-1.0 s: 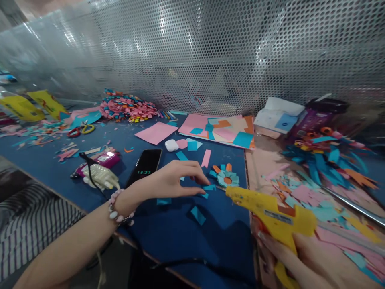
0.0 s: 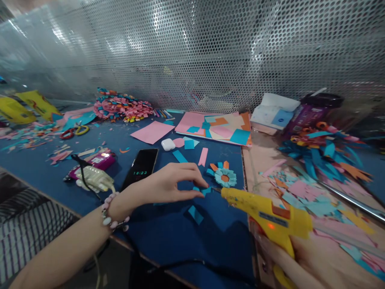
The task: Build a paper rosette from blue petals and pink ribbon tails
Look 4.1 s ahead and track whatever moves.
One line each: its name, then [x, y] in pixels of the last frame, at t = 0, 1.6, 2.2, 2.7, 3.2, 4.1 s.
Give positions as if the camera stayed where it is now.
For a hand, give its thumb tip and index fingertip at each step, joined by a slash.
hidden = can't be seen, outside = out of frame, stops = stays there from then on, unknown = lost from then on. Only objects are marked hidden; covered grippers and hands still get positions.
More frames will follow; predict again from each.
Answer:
yellow hot glue gun: [272, 218] hidden hidden [270, 229] stops
blue and orange paper rosette: [225, 177] [225, 177] [225, 177] [224, 177] [227, 162] [219, 164]
blue paper petal: [206, 191] [206, 174] [204, 170] [189, 145] [184, 143] [198, 168]
left hand: [201, 196]/[208, 190] [200, 181]/[204, 173] [198, 172]/[203, 167] [184, 149]/[186, 143] [182, 148]/[182, 143] [195, 170]/[199, 164]

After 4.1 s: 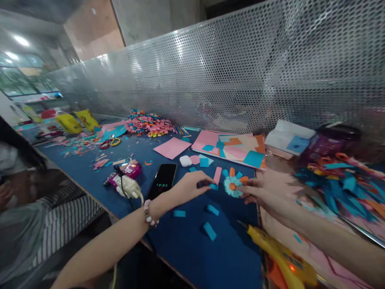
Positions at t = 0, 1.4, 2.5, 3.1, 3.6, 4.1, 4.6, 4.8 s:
blue and orange paper rosette: [233, 186] [234, 195] [232, 197] [233, 198] [232, 199] [233, 193] [234, 184] [229, 187]
blue paper petal: [214, 187] [219, 193] [220, 194] [220, 193] [219, 193] [222, 182] hidden hidden
left hand: [211, 188]/[215, 183] [217, 195]/[221, 192] [218, 194]/[221, 192] [217, 194]/[221, 192] [217, 195]/[222, 189] [220, 185]/[216, 177] [232, 184]/[226, 183] [224, 187]/[222, 184]
right hand: [236, 187]/[239, 186] [244, 205]/[240, 208] [234, 200]/[230, 200] [235, 194]/[232, 198] [231, 192]/[232, 191] [234, 183]/[239, 185] [250, 173]/[249, 177] [250, 170]/[242, 161]

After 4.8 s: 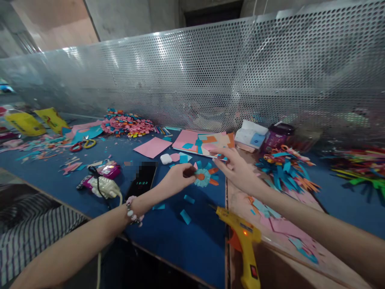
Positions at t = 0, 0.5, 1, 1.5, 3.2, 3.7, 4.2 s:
yellow hot glue gun: [241, 230] [241, 230] [241, 230] [241, 230] [241, 230] [241, 230] [255, 230]
blue and orange paper rosette: [202, 177] [199, 180] [199, 174] [202, 177] [208, 192] stops
blue paper petal: [189, 199] [189, 199] [189, 199] [189, 199] [189, 199] [194, 194] [195, 191]
left hand: [197, 177]/[196, 175] [193, 180]/[194, 179] [188, 178]/[192, 176] [190, 184]/[192, 182] [189, 204]/[191, 197] [191, 195]/[192, 192] [190, 192]/[195, 188]
right hand: [215, 160]/[210, 154] [195, 167]/[193, 164] [201, 182]/[199, 167] [208, 186]/[202, 181] [198, 175]/[203, 172] [241, 251]/[258, 269] [249, 249]/[249, 263]

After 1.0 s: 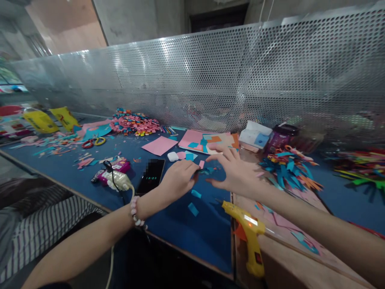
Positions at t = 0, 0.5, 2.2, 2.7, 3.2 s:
yellow hot glue gun: [247, 223] [247, 223] [247, 223] [246, 223] [259, 223]
blue and orange paper rosette: [206, 170] [210, 172] [214, 188] stops
blue paper petal: [196, 193] [196, 193] [196, 193] [200, 189] [202, 186]
left hand: [196, 173]/[200, 172] [199, 178]/[201, 177] [197, 198]/[198, 192] [199, 190]/[199, 187] [198, 187]/[202, 184]
right hand: [209, 177]/[208, 163] [216, 181]/[210, 175] [205, 172]/[209, 169] [246, 239]/[263, 256] [254, 237]/[254, 251]

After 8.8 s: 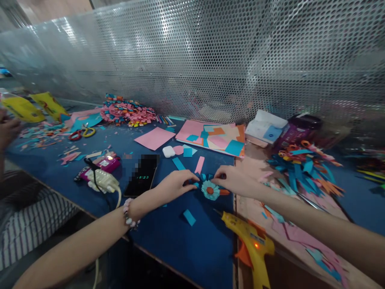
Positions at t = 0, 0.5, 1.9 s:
left hand: [197, 187]/[200, 181] [196, 186]/[200, 181] [161, 203]/[161, 201]

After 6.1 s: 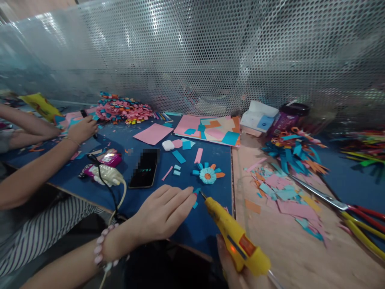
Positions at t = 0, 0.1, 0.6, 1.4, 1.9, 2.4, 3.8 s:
yellow hot glue gun: [236, 239] [237, 239] [231, 238] [247, 209] stops
blue paper petal: [197, 191] [197, 191] [199, 194] [192, 180] stops
left hand: [185, 207]/[195, 199] [185, 208]/[195, 199] [184, 214]/[197, 202] [190, 184]/[190, 177] [192, 183]/[193, 176] stops
right hand: [220, 244]/[223, 220] [220, 244]/[221, 222] [216, 240]/[215, 216] [243, 219]/[256, 241] [214, 167]/[215, 170] [207, 166]/[210, 170] [206, 179]/[207, 183]

